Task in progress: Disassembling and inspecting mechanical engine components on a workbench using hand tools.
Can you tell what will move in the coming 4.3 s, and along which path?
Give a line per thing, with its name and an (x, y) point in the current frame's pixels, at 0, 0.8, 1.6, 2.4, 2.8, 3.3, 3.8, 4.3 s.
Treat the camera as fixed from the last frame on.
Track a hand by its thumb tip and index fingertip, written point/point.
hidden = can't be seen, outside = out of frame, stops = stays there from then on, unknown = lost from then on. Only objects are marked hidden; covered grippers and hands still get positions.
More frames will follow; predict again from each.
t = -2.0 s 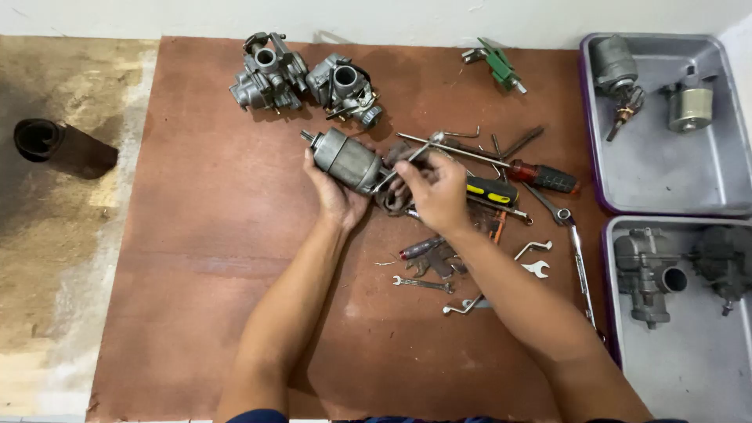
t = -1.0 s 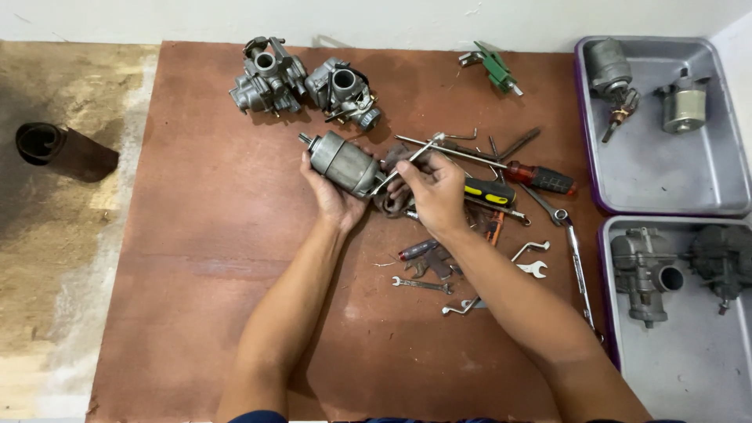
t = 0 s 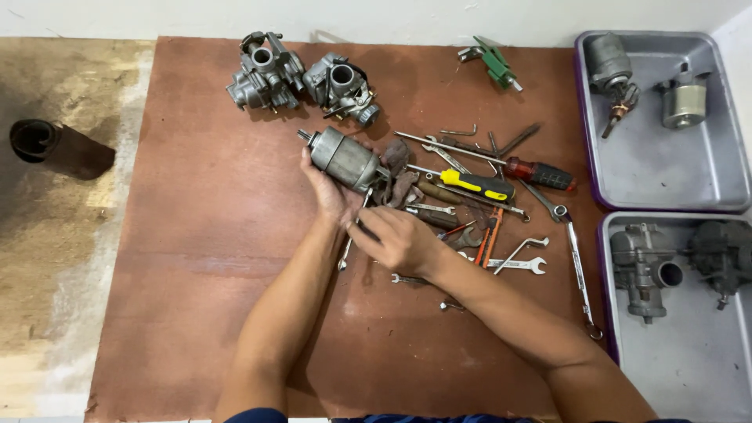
grey cylindrical starter motor: (344, 160) (342, 164) (334, 168) (336, 168) (342, 183) stops
silver combination wrench: (356, 229) (398, 189) (366, 256) (372, 274) (388, 282) stops
left hand: (299, 151)/(344, 138) (292, 153)/(350, 143) (292, 163)/(345, 146) (293, 165)/(345, 147) (312, 175)/(351, 166) (307, 181)/(351, 167) stops
right hand: (359, 233)/(350, 222) (377, 199)/(384, 196) (378, 263)/(383, 259) (371, 294)/(371, 282) (436, 264)/(426, 250) (474, 283)/(463, 275) (430, 298)/(422, 291) (416, 303)/(417, 296)

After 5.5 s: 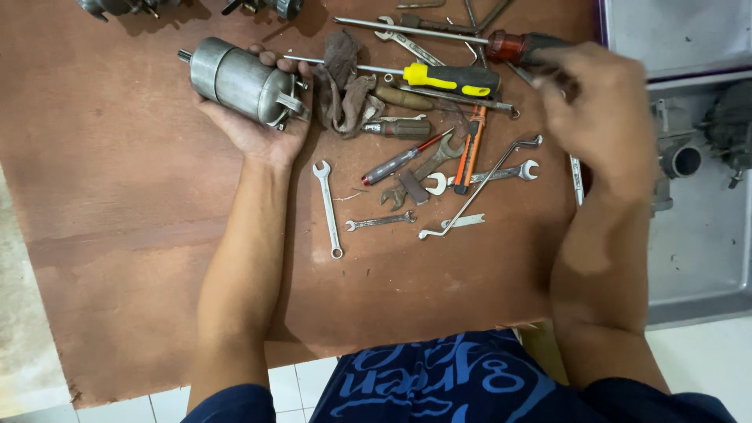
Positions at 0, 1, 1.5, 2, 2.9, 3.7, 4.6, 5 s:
small silver wrench: (399, 118) (399, 118) (399, 118) (399, 118) (399, 118) (399, 118) (380, 156) (364, 117)
yellow and black screwdriver: (441, 79) (439, 117) (439, 117) (439, 117) (443, 105) (420, 102) stops
right hand: (547, 85)/(538, 51) (471, 136)/(460, 106) (522, 104)/(506, 81) (591, 87)/(564, 62) (455, 119)/(467, 88) (415, 148)/(407, 133) (430, 155)/(426, 144) (406, 133)/(394, 97)

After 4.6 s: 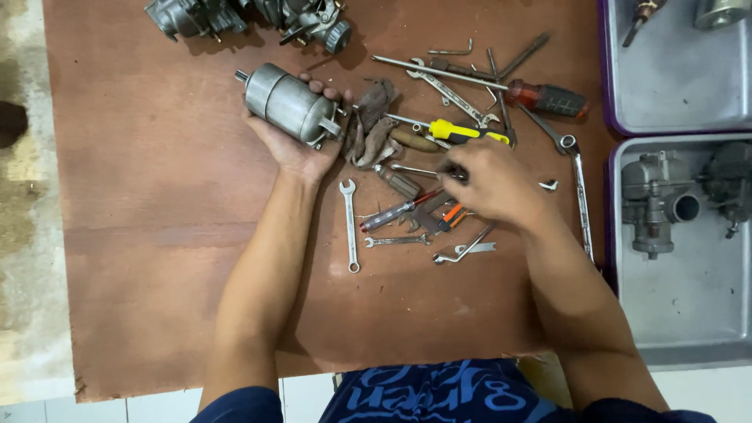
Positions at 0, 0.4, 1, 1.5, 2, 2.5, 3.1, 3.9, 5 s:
grey cylindrical starter motor: (290, 105) (290, 103) (295, 102) (293, 100) (294, 100) (298, 98) stops
small silver wrench: (419, 172) (414, 131) (402, 101) (409, 86) (401, 95) (368, 84) (380, 85) (360, 115) (351, 119)
left hand: (243, 97)/(299, 79) (238, 98)/(301, 69) (243, 97)/(305, 69) (241, 96)/(304, 66) (244, 94)/(307, 65) (244, 93)/(309, 66) (246, 90)/(310, 62) (238, 86)/(305, 66) (247, 82)/(319, 58)
right hand: (452, 180)/(448, 170) (432, 157)/(424, 125) (404, 133)/(405, 102) (408, 140)/(416, 104) (407, 85)/(400, 93) (367, 58)/(368, 77) (388, 60)/(389, 52) (363, 120)/(368, 109) (361, 103)/(369, 103)

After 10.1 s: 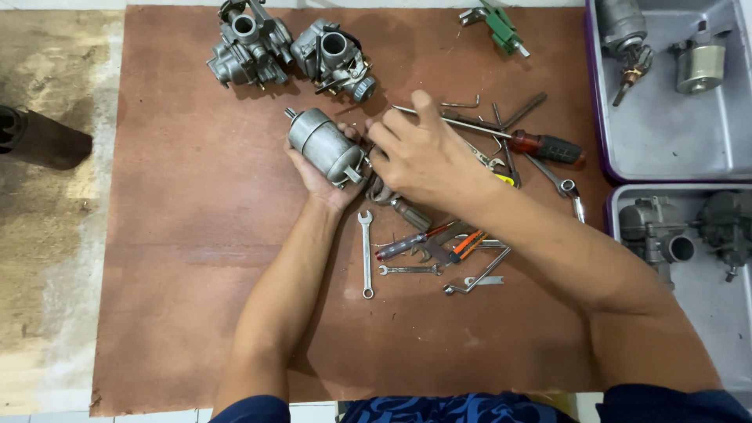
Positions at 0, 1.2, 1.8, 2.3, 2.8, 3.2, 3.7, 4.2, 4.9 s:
right hand: (375, 147)/(382, 149) (393, 158)/(399, 157) (378, 147)/(383, 150) (383, 146)/(388, 143) (382, 162)/(376, 158) (383, 154)/(380, 152) (386, 140)/(387, 144) (380, 145)/(383, 145) (383, 158)/(380, 155)

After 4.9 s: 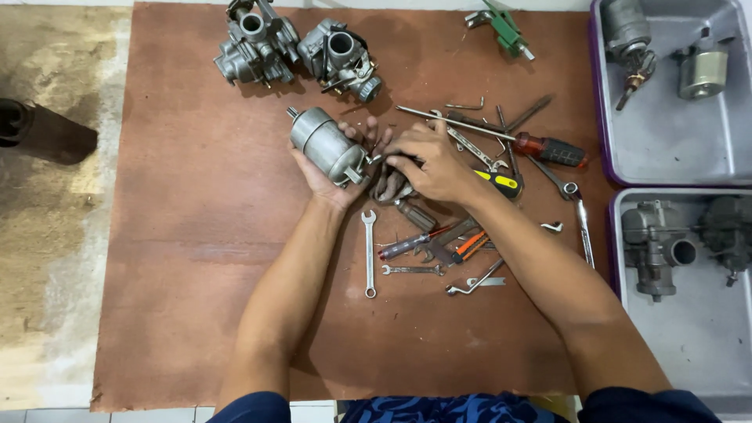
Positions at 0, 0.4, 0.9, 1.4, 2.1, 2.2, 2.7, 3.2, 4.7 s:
grey cylindrical starter motor: (327, 145) (324, 145) (333, 145) (340, 151) (343, 160) (339, 165) (329, 180) (328, 191) (330, 194)
left hand: (285, 143)/(338, 123) (282, 140)/(336, 119) (283, 128)/(353, 99) (286, 125)/(351, 99) (225, 126)/(274, 115) (239, 121)/(299, 124) (251, 118)/(306, 120) (330, 187)/(331, 163) (329, 187)/(328, 169)
right hand: (387, 161)/(384, 158) (356, 168)/(368, 139) (342, 184)/(355, 146) (345, 185)/(358, 150) (347, 188)/(359, 142) (345, 192)/(353, 146) (341, 203)/(342, 158) (343, 218)/(337, 171) (374, 187)/(379, 189)

